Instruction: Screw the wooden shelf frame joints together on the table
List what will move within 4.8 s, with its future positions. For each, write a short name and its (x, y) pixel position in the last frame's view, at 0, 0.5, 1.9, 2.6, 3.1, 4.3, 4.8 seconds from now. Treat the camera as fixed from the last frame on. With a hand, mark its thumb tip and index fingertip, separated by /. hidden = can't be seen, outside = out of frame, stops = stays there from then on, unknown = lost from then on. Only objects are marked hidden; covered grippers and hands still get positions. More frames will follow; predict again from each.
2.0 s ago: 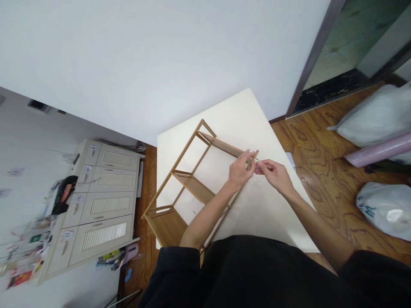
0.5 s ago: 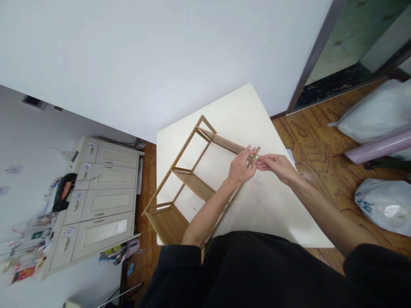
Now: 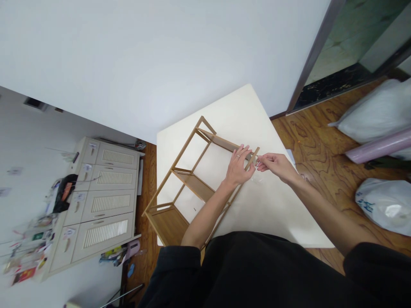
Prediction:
left hand: (251, 164)/(253, 150) (257, 168)/(252, 166) (250, 164)/(252, 153) (251, 161)/(254, 151) (251, 161)/(254, 151) (256, 164)/(253, 166) (256, 164)/(254, 160)
right hand: (255, 156)/(258, 162) (255, 156)/(257, 162) (258, 151)/(259, 157) (259, 158)/(261, 147) (260, 158)/(257, 156) (260, 157)/(257, 159) (260, 157)/(258, 160)

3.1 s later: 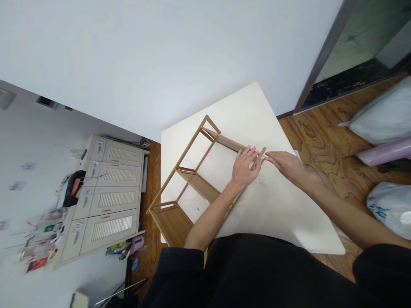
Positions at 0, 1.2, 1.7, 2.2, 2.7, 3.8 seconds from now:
left hand: (257, 162)/(260, 152) (263, 165)/(259, 167) (262, 165)/(260, 161) (256, 164)/(256, 148) (256, 164)/(257, 151) (262, 162)/(260, 160)

